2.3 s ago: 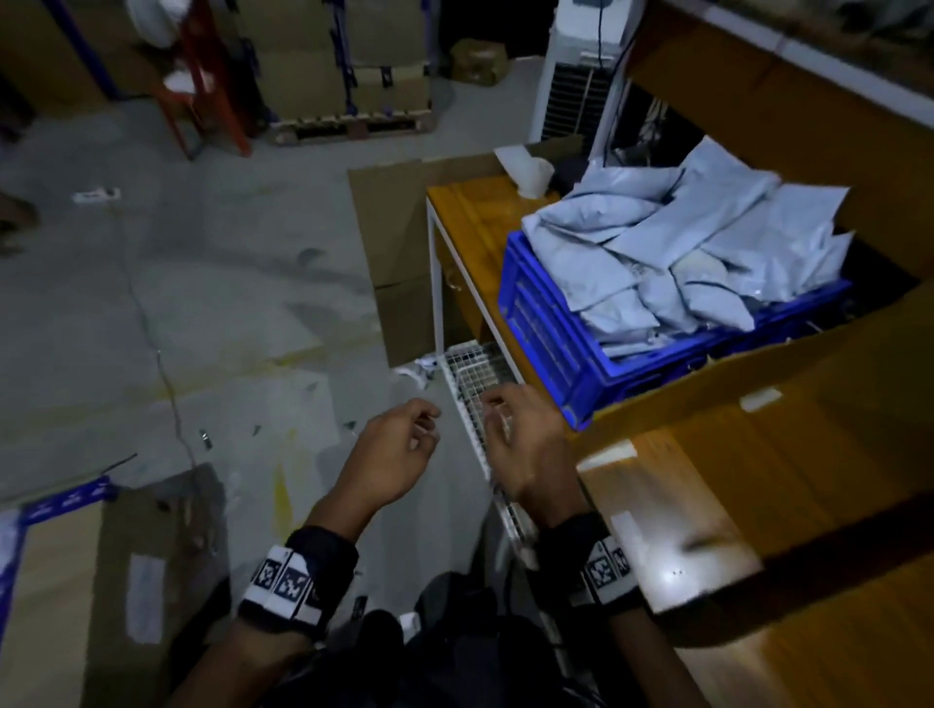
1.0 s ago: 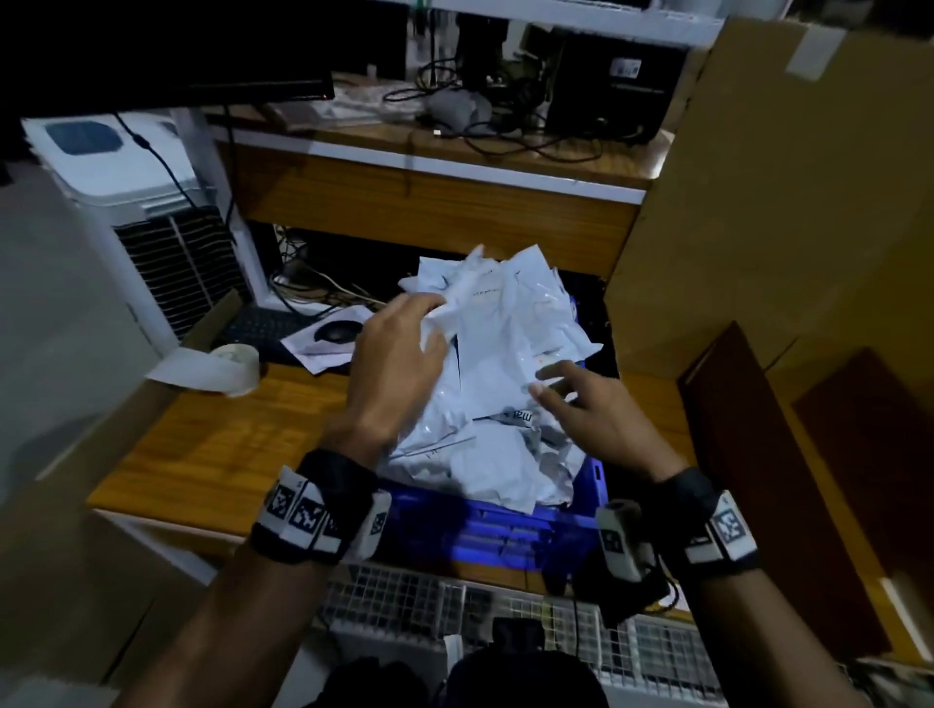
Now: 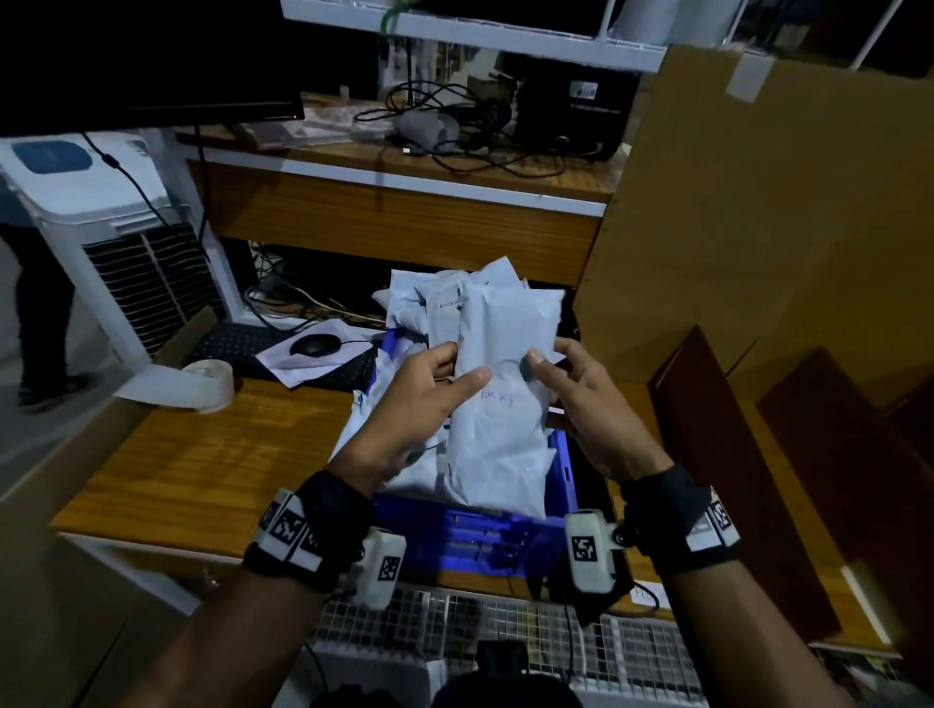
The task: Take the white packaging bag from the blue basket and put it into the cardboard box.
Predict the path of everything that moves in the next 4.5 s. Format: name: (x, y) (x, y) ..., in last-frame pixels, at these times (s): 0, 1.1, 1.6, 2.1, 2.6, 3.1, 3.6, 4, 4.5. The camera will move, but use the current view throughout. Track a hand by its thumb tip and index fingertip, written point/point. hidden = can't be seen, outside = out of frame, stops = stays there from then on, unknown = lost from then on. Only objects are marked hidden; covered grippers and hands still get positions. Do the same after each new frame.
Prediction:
white packaging bag: (501, 394) (538, 400) (552, 396) (566, 389) (609, 403) (715, 477) (715, 605) (762, 641) (893, 702)
white packaging bag: (441, 321) (445, 348) (491, 365) (497, 358) (562, 366) (705, 454) (697, 507) (769, 511) (836, 595)
left hand: (487, 369)/(490, 348) (421, 340)/(438, 325) (486, 368)/(489, 351) (482, 372)/(488, 342) (537, 383)/(541, 343) (660, 457)/(667, 397) (679, 467)/(718, 415) (684, 441)/(648, 407) (799, 553)/(769, 493)
right hand: (533, 354)/(524, 340) (569, 351)/(553, 346) (538, 367)/(557, 332) (585, 367)/(580, 327) (646, 387)/(652, 335) (786, 434)/(786, 389) (769, 497)/(743, 505) (859, 577)/(828, 569) outside

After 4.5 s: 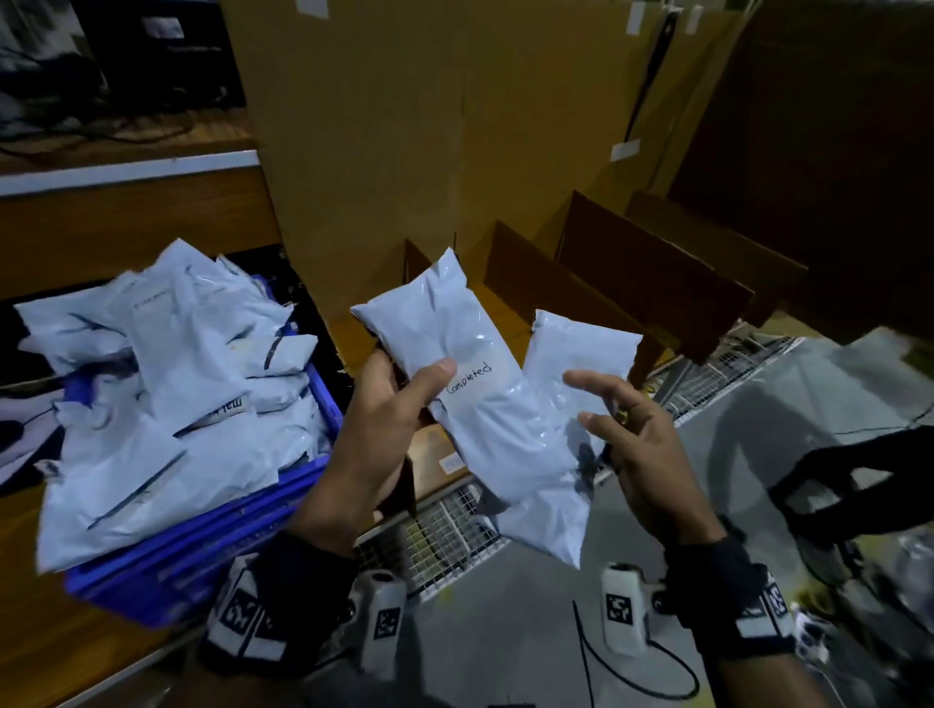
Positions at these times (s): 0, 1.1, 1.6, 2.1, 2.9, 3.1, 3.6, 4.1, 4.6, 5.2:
white packaging bag: (569, 423) (845, 347) (794, 216) (694, 205) (654, 233) (652, 233) (645, 238) (645, 231) (637, 242) (634, 255)
white packaging bag: (467, 377) (756, 317) (699, 194) (602, 204) (545, 260) stops
left hand: (447, 364)/(431, 336) (737, 298)/(700, 273) (682, 176)/(647, 151) (595, 193)/(554, 181) (543, 266)/(537, 273) (540, 269)/(527, 285) (561, 277)/(543, 261) (596, 193)/(581, 194) (614, 210)/(601, 193) (615, 212)/(603, 195)
right hand: (582, 418)/(570, 383) (862, 355)/(856, 317) (809, 212)/(797, 185) (701, 196)/(682, 187) (655, 228)/(639, 218) (651, 230)/(636, 221) (647, 235)/(631, 226) (648, 227)/(634, 202) (641, 239)/(621, 236) (631, 265)/(615, 258)

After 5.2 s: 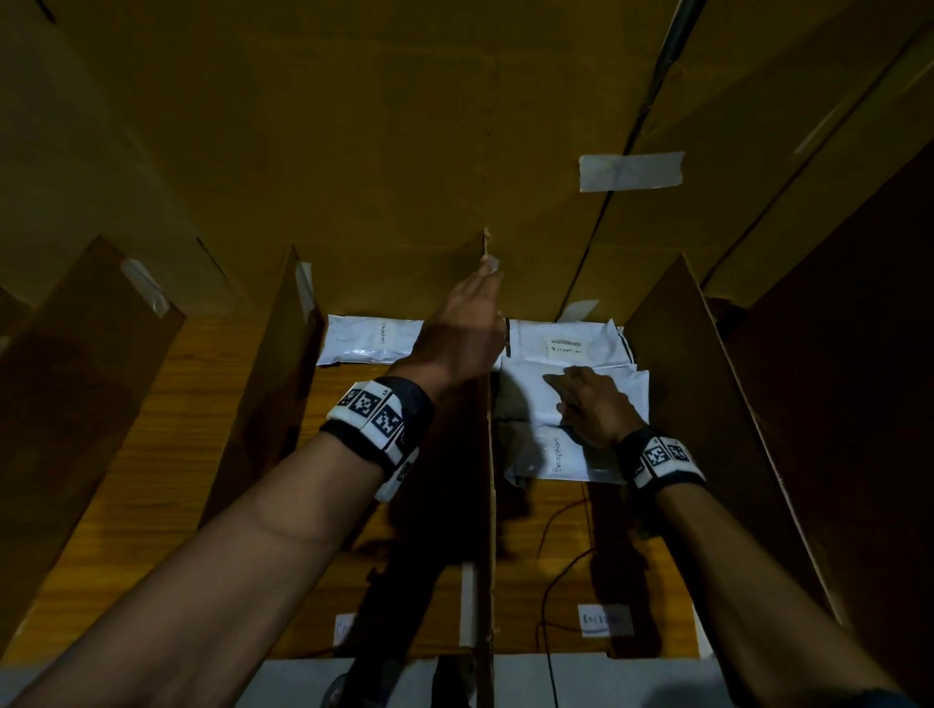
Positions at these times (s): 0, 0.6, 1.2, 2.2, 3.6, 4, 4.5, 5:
white packaging bag: (569, 397) (568, 400) (548, 511) hidden hidden hidden hidden hidden
left hand: (493, 317)/(498, 267) (501, 309)/(495, 268) (356, 510)/(361, 475) outside outside outside outside outside
right hand: (563, 408)/(550, 379) (539, 422)/(527, 381) (483, 544)/(462, 515) outside outside outside outside outside

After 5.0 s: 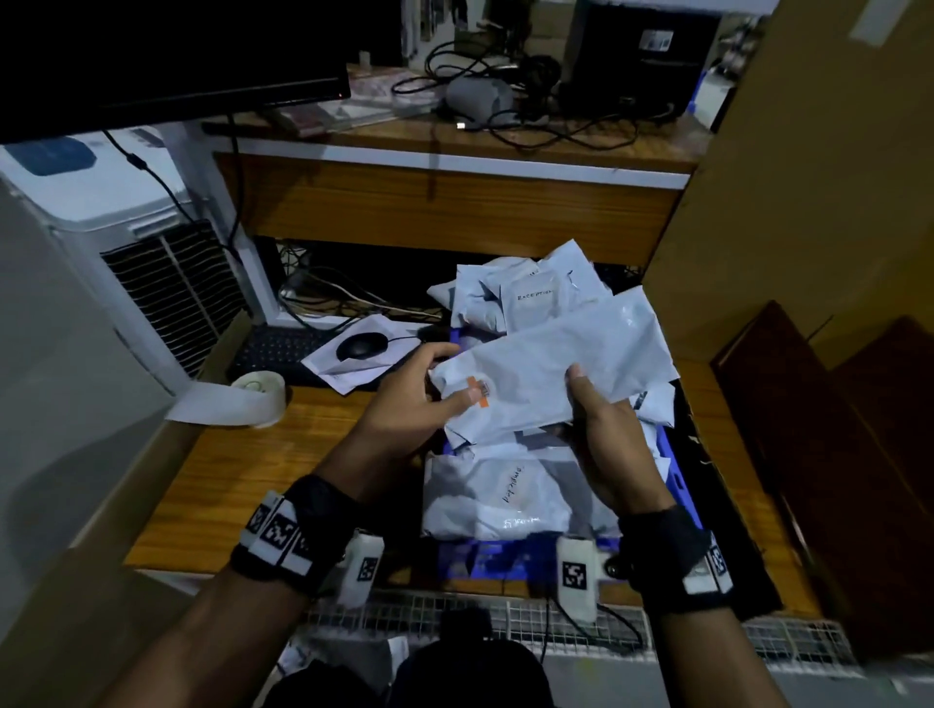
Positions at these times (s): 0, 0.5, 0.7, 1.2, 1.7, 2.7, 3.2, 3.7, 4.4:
white packaging bag: (552, 365) (553, 370) (574, 377) (568, 370) (598, 386) (691, 412) (593, 441) (609, 499) outside
white packaging bag: (511, 493) (511, 493) (511, 493) (511, 493) (511, 493) (460, 387) (503, 401) (517, 446) (786, 531)
left hand: (476, 389)/(461, 353) (459, 390)/(458, 376) (455, 440)/(489, 433) (474, 405)/(476, 390) (485, 419)/(470, 391) (448, 411)/(449, 377) (462, 402)/(476, 383) (461, 438)/(488, 422) (796, 551)/(810, 538)
right hand: (575, 368)/(557, 360) (639, 366)/(565, 386) (635, 359)/(564, 356) (593, 387)/(555, 366) (624, 386)/(593, 374) (720, 414)/(686, 395) (601, 428)/(573, 406) (610, 505)/(590, 475) outside

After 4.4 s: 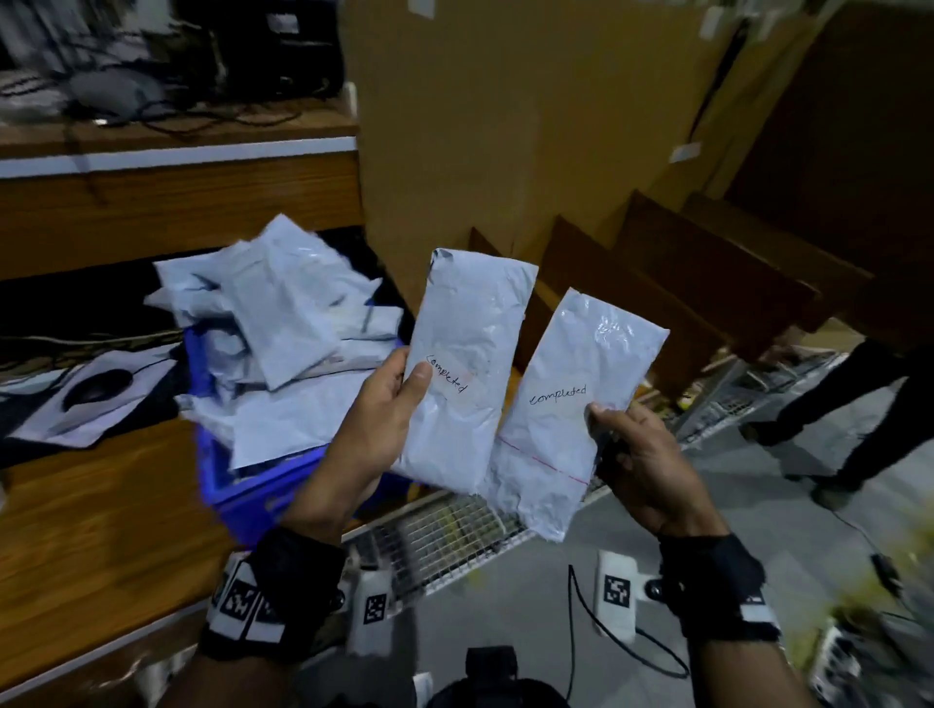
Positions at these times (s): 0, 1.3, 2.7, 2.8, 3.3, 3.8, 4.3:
white packaging bag: (572, 409) (763, 295) (608, 292) (606, 290) (686, 229) (686, 229) hidden
white packaging bag: (464, 368) (669, 249) (604, 236) (602, 239) (625, 232) (636, 242) (605, 287)
left hand: (425, 363)/(440, 354) (662, 243)/(656, 248) (598, 230)/(594, 233) (597, 231)/(591, 235) (622, 232)/(617, 235) (647, 245)/(640, 233) (631, 267)/(615, 241)
right hand: (595, 410)/(585, 408) (793, 271)/(784, 271) (599, 309)/(591, 287) (600, 307)/(589, 288) (651, 225)/(641, 212) (658, 274)/(646, 237) (625, 299)/(606, 271)

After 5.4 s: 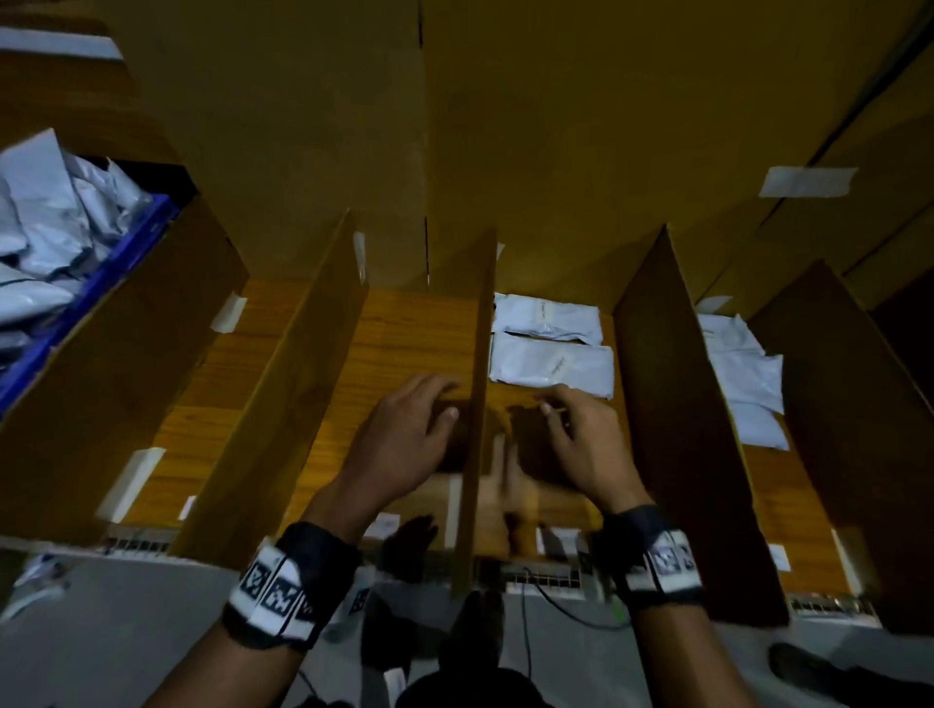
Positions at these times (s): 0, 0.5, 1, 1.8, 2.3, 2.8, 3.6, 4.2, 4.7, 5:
white packaging bag: (29, 299) (29, 299) (29, 299) (29, 299) (66, 382) (5, 410) (13, 384) (0, 409) (100, 407) (111, 400)
white packaging bag: (44, 201) (44, 201) (44, 201) (44, 201) (44, 201) (44, 201) (44, 201) (44, 201) (21, 244) (52, 236)
left hand: (454, 410)/(460, 378) (129, 668)/(154, 624) outside outside outside outside outside outside outside outside
right hand: (545, 405)/(535, 400) (233, 633)/(231, 636) outside outside outside outside outside outside outside outside

